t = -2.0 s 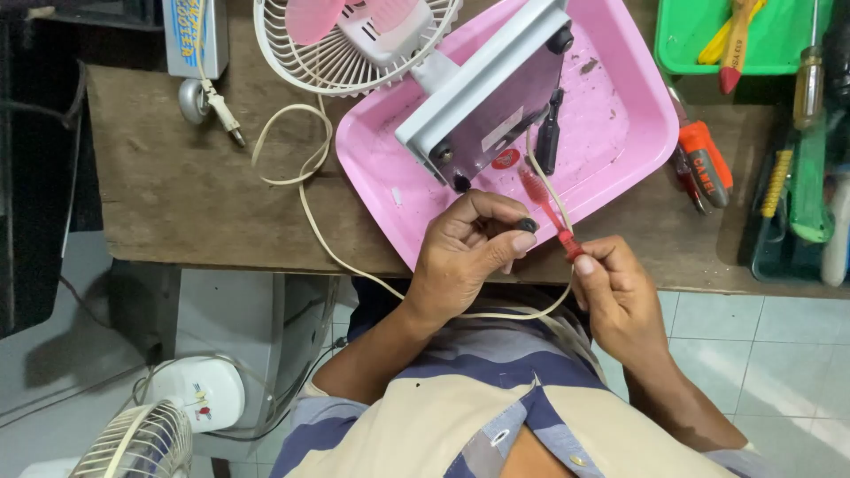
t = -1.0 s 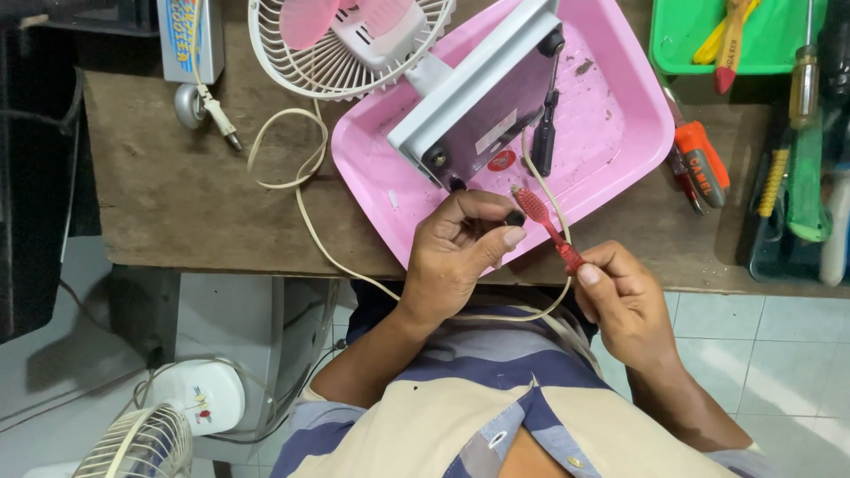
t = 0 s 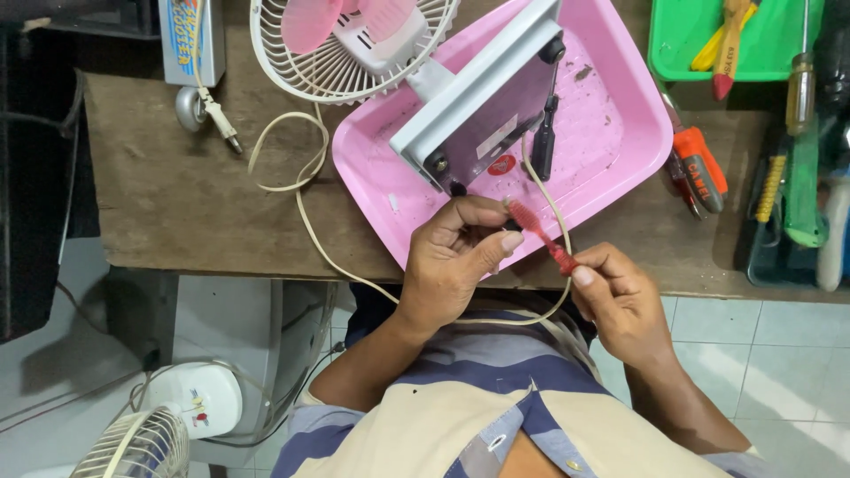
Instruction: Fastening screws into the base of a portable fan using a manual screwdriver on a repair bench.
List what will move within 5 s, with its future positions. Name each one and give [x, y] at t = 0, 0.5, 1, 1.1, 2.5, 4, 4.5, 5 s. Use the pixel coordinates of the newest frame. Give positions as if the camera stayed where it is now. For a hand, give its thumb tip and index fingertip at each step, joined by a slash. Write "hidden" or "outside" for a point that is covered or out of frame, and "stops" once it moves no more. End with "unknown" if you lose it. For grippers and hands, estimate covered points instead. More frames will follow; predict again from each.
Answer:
red toothbrush: [554, 248] [567, 238] [570, 233] [567, 240] [547, 198] [584, 229] [556, 248] [561, 243]
small black rubber foot: [511, 224] [513, 225] [507, 220] [506, 221] [532, 237] [514, 218] stops
left hand: [510, 237]/[500, 219] [510, 237]/[501, 219] [506, 234]/[498, 214] [507, 235]/[497, 215] [531, 244]/[526, 225] [509, 223]/[515, 205] [512, 226]/[515, 213] [511, 226]/[517, 213]
right hand: [580, 272]/[563, 270] [594, 262]/[576, 261] [592, 259]/[574, 258] [593, 267]/[572, 263] [546, 237]/[539, 236] [609, 248]/[591, 229] [583, 267]/[569, 251] [584, 254]/[576, 237]

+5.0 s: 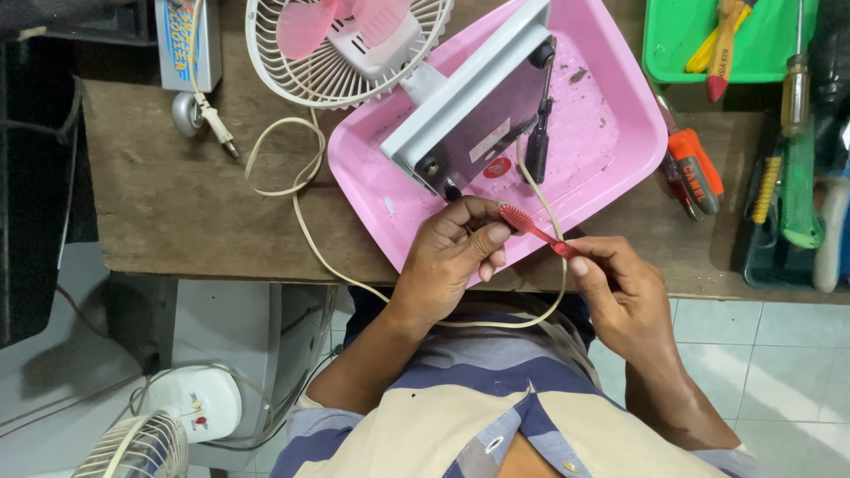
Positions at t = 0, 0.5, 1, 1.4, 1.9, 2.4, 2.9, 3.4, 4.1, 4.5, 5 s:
red toothbrush: [555, 244] [583, 225] [582, 228] [574, 234] [564, 239] [562, 244] [561, 244] [570, 232] [723, 82] [720, 22] [683, 56]
right hand: [578, 256]/[570, 238] [602, 246]/[596, 227] [601, 245]/[593, 228] [596, 252]/[590, 235] [588, 251]/[582, 237] [586, 256]/[580, 241] [586, 257]/[584, 242] [596, 252]/[595, 239] [739, 141]/[741, 107] [743, 64]/[744, 30] [690, 81]/[692, 60]

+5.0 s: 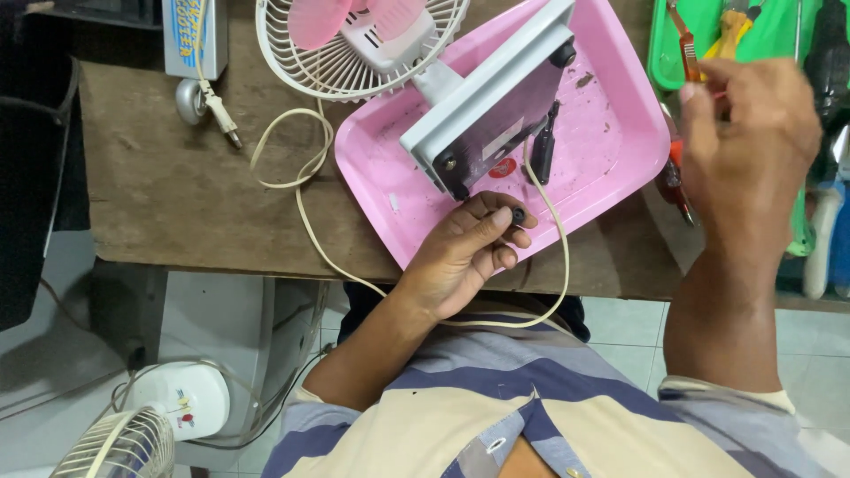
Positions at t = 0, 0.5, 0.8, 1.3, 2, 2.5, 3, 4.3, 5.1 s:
small black rubber foot: [518, 215] [525, 219] [545, 219] [530, 221] [530, 209] [533, 220] [542, 229] [547, 223] [553, 236]
left hand: [507, 217]/[515, 210] [514, 219]/[522, 211] [521, 222]/[534, 211] [520, 221]/[533, 215] [515, 209]/[527, 202] [518, 218]/[536, 212] [531, 225]/[550, 211] [539, 228]/[545, 205] [548, 240]/[551, 219]
right hand: [697, 89]/[699, 68] [533, 227]/[530, 217] [552, 227]/[552, 216] [531, 233]/[548, 223] [518, 238]/[522, 233] [552, 235]/[554, 221] [554, 242]/[553, 229] [558, 226]/[556, 214] [550, 244]/[562, 236]

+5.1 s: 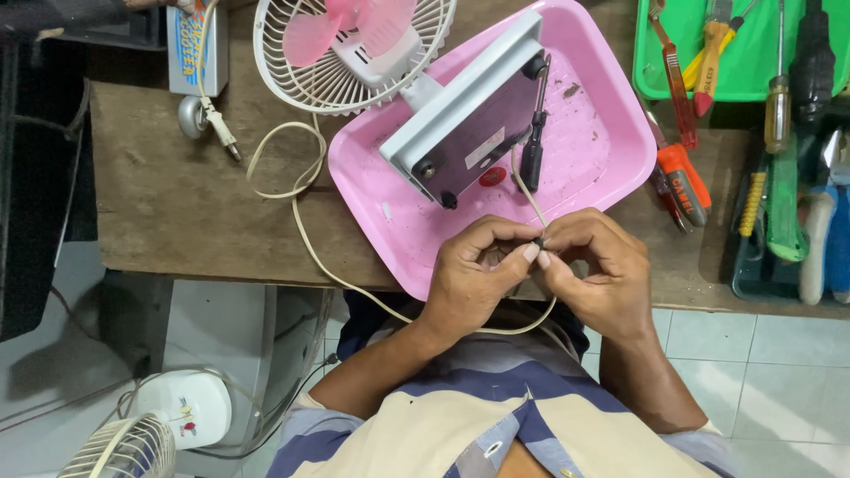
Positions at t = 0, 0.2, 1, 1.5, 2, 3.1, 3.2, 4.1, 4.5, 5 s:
small black rubber foot: [539, 243] [544, 246] [542, 209] [533, 136] [528, 135] stops
left hand: [534, 247]/[537, 227] [539, 251]/[541, 233] [530, 216]/[536, 207] [484, 159]/[444, 96] [481, 161]/[452, 90] [522, 176]/[523, 181] [528, 172]/[528, 171] [525, 150]/[535, 143] stops
right hand: [537, 250]/[548, 243] [540, 256]/[549, 252] [541, 217]/[549, 203] [534, 147]/[544, 136] [529, 142]/[539, 135] [528, 141]/[538, 127] [526, 142]/[535, 129] [534, 140]/[541, 135] [534, 144]/[540, 138] [550, 150]/[552, 140]

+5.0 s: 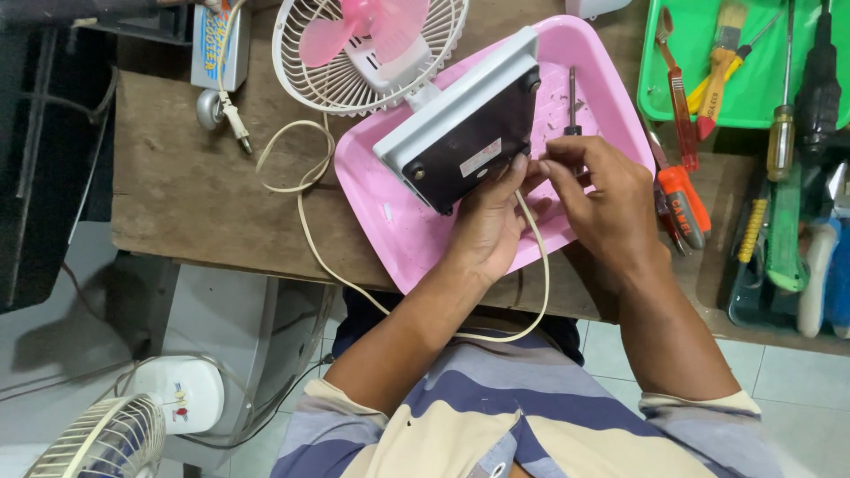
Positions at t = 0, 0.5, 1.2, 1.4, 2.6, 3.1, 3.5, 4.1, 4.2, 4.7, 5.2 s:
left hand: [522, 155]/[529, 154] [523, 154]/[531, 156] [528, 153]/[525, 154] [530, 154]/[525, 155] [524, 157]/[523, 158] [514, 164]/[525, 164] [517, 205]/[508, 174] [447, 221]/[388, 159] [440, 210]/[395, 156] [432, 210]/[406, 167] [429, 212]/[408, 172]
right hand: [547, 161]/[549, 150] [536, 167]/[543, 152] [533, 160]/[543, 151] [535, 162]/[545, 153] [533, 153]/[541, 158] [522, 153]/[533, 151] [521, 151]/[529, 149] [523, 152]/[532, 152] [523, 154]/[531, 154] [521, 156]/[530, 155] [521, 160]/[529, 164]

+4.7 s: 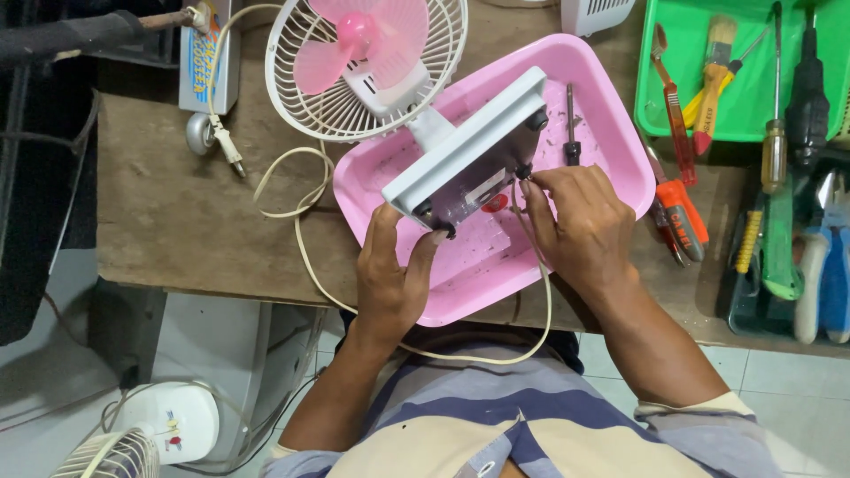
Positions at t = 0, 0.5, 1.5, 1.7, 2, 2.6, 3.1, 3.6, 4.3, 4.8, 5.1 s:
small black rubber foot: [523, 171] [523, 172] [524, 173] [524, 172] [522, 174] [522, 175] [521, 177] [525, 179] [521, 201] stops
white and pink portable fan: [430, 129] [430, 129] [431, 130] [429, 130] [427, 132] [427, 134] [426, 140] [430, 144] [421, 153] stops
left hand: [436, 236]/[410, 195] [433, 237]/[411, 198] [434, 235]/[411, 195] [433, 235]/[411, 196] [432, 234]/[409, 193] [434, 234]/[406, 190] [437, 235]/[406, 189] [439, 237]/[407, 189] [434, 364]/[496, 266] outside/[603, 377] [616, 360]/[624, 303]
right hand: [525, 180]/[534, 180] [525, 184]/[533, 188] [527, 183]/[538, 182] [526, 183]/[537, 182] [523, 184]/[536, 179] [526, 182]/[534, 182] [533, 183]/[533, 185] [530, 186]/[539, 182] [477, 439]/[474, 336] [629, 367]/[595, 251] [571, 320]/[500, 285]

